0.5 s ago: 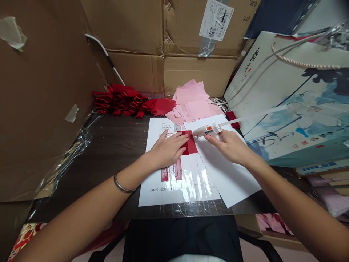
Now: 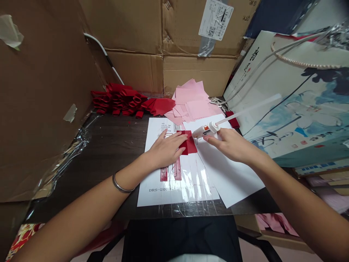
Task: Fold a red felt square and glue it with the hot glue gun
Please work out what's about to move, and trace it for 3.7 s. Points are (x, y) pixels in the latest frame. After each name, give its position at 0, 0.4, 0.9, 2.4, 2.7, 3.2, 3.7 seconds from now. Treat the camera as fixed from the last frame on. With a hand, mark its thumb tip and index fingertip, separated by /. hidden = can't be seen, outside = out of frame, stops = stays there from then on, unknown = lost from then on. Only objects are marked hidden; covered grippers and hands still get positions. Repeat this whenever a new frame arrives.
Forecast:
white hot glue gun: (208, 130) (217, 142) (218, 146) (212, 136) (211, 136) (208, 140) (210, 148)
right hand: (204, 135)/(213, 144) (215, 145)/(228, 156) (215, 150)/(227, 160) (209, 141)/(225, 151) (209, 141)/(211, 146) (209, 145)/(206, 145) (216, 150)/(207, 146)

